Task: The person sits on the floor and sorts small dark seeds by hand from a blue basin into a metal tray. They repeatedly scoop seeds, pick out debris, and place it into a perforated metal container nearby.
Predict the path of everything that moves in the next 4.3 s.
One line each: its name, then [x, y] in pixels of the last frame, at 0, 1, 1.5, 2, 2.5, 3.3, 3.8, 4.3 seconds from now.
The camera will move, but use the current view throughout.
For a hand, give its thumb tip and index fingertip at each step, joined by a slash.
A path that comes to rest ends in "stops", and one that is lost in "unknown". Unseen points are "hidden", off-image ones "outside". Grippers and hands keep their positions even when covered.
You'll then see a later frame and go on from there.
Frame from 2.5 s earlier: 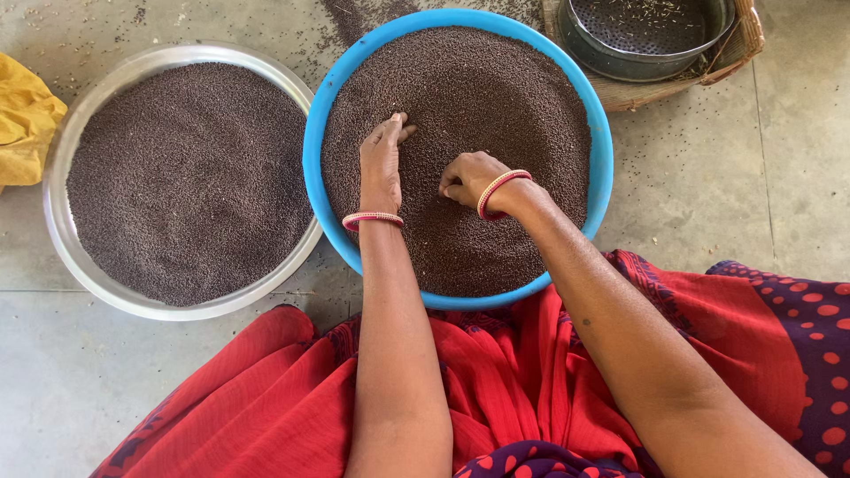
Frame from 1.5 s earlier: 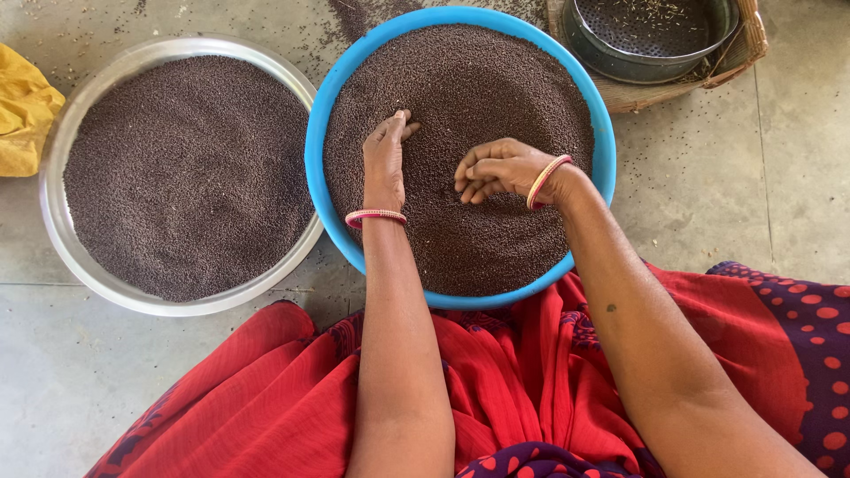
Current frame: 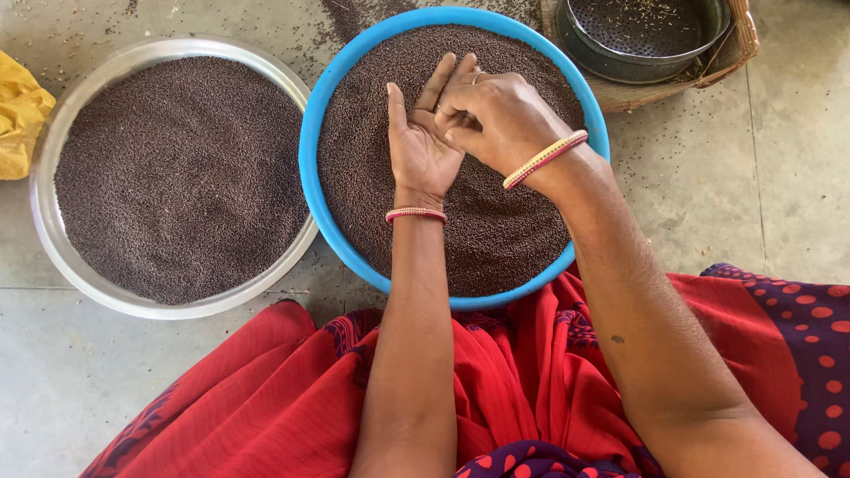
left hand: [386, 83]/[452, 55] [362, 73]/[445, 31] [396, 74]/[448, 62] [361, 90]/[430, 55] [356, 84]/[434, 40] [370, 77]/[444, 41] [376, 80]/[445, 47] [368, 87]/[427, 54]
right hand: [448, 135]/[450, 124] [491, 124]/[487, 119] [494, 175]/[490, 169] [465, 138]/[470, 134] [446, 125]/[446, 119] [431, 139]/[438, 135] [514, 77]/[513, 79] [649, 28]/[634, 20]

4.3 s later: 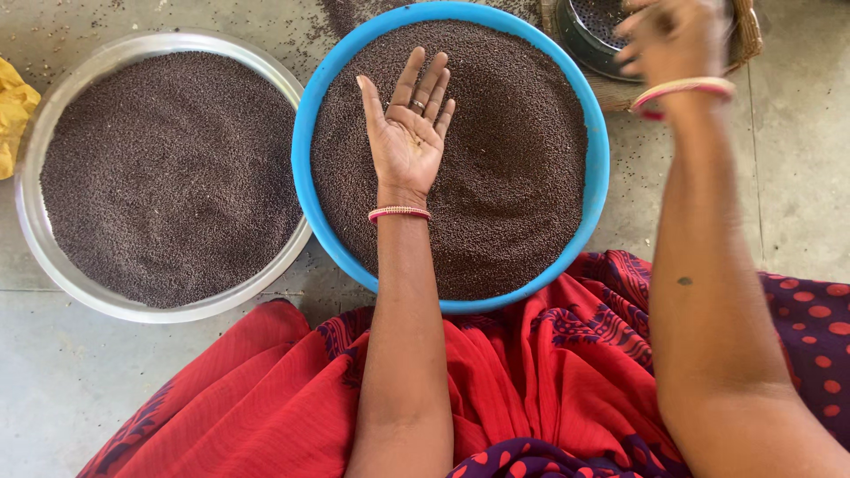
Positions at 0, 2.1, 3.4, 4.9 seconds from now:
left hand: [358, 84]/[419, 50] [418, 73]/[443, 73] [386, 79]/[409, 78] [430, 150]/[401, 135]
right hand: [647, 21]/[632, 12] [622, 6]/[625, 12] [448, 258]/[417, 250] [482, 115]/[474, 109]

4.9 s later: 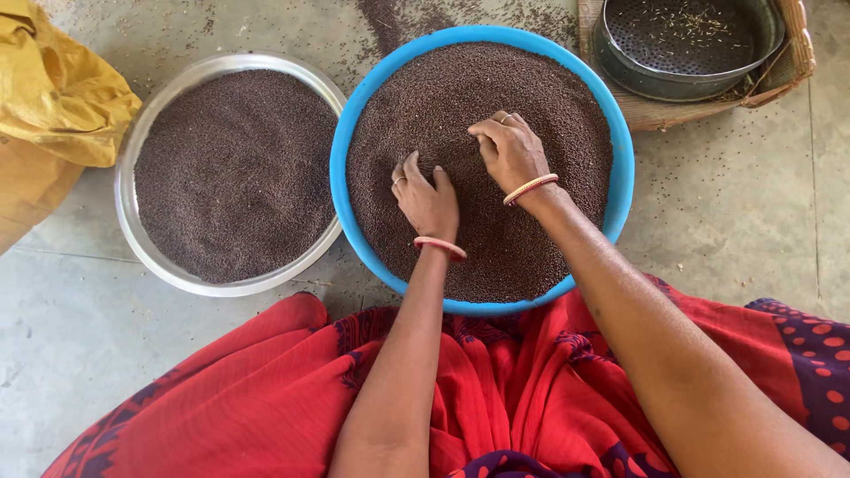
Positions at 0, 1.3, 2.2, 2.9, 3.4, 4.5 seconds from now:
left hand: [437, 168]/[411, 153] [445, 188]/[422, 167] [449, 186]/[422, 165] [446, 187]/[424, 166] [445, 185]/[421, 165] [469, 164]/[444, 142]
right hand: [483, 137]/[475, 131] [466, 106]/[464, 115] [449, 125]/[448, 120] [494, 97]/[487, 104] [501, 110]/[501, 114] [486, 145]/[486, 148]

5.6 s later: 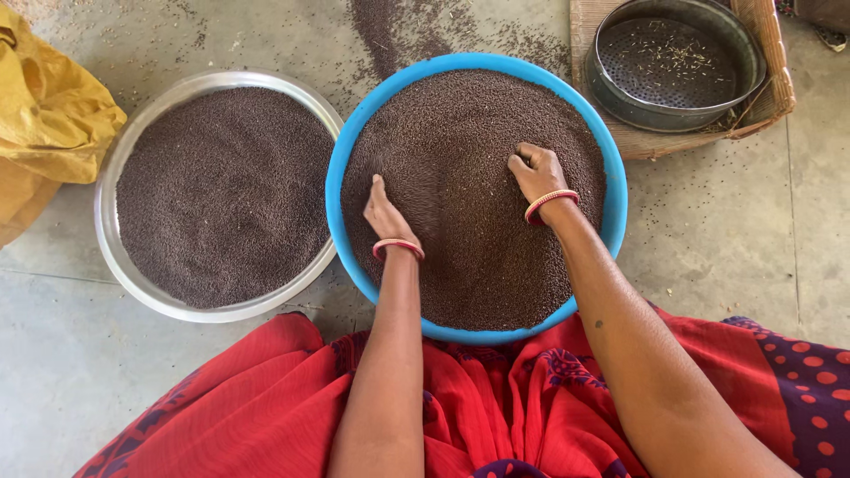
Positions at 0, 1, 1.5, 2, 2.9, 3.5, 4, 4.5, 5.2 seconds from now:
left hand: [375, 177]/[388, 180] [410, 182]/[407, 174] [425, 196]/[410, 184] [420, 194]/[408, 185] [413, 216]/[408, 203] [420, 209]/[417, 195] stops
right hand: [513, 159]/[520, 174] [535, 152]/[526, 145] [565, 203]/[581, 174] [532, 204]/[519, 199] [496, 176]/[504, 159] [440, 169]/[423, 171] [415, 166]/[407, 164] [438, 151]/[434, 154] [487, 134]/[466, 142]

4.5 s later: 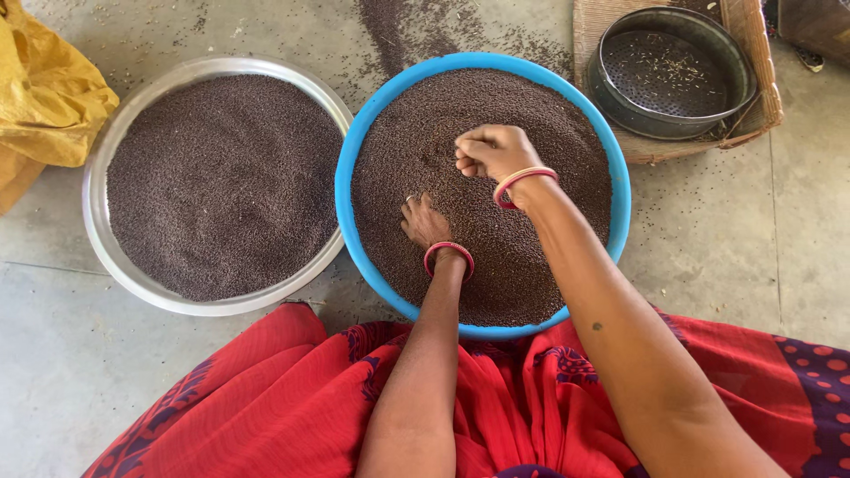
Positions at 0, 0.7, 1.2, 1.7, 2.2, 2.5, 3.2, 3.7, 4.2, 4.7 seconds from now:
left hand: [426, 213]/[424, 196] [425, 210]/[424, 198] [420, 213]/[421, 199] [420, 212]/[421, 197] [418, 216]/[417, 198] [415, 218]/[415, 198] [429, 226]/[426, 212] [454, 236]/[447, 228] [445, 199]/[437, 197] [440, 195]/[437, 193]
right hand: [463, 145]/[458, 148] [516, 129]/[492, 137] [504, 150]/[499, 141] [688, 53]/[679, 48] [596, 131]/[593, 121] [557, 135]/[551, 133] [468, 205]/[458, 177] [523, 159]/[522, 157] [466, 125]/[464, 118] [460, 122]/[464, 121]

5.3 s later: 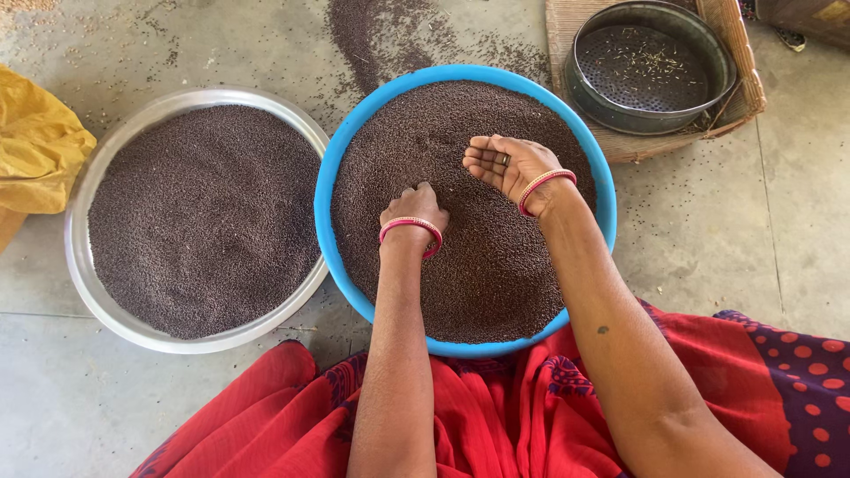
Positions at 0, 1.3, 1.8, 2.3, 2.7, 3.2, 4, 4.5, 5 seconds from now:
left hand: [441, 215]/[425, 204] [446, 221]/[424, 195] [444, 224]/[423, 199] [434, 224]/[417, 197] [439, 222]/[412, 185] [442, 211]/[421, 181] [437, 187]/[415, 167] [424, 183]/[415, 183] [422, 186]/[416, 191]
right hand: [496, 137]/[478, 141] [466, 178]/[463, 183] [471, 170]/[466, 177] [452, 185]/[449, 179] [452, 197]/[451, 192] [470, 175]/[470, 169] [717, 19]/[713, 18] [455, 188]/[450, 184] [447, 227]/[450, 225]

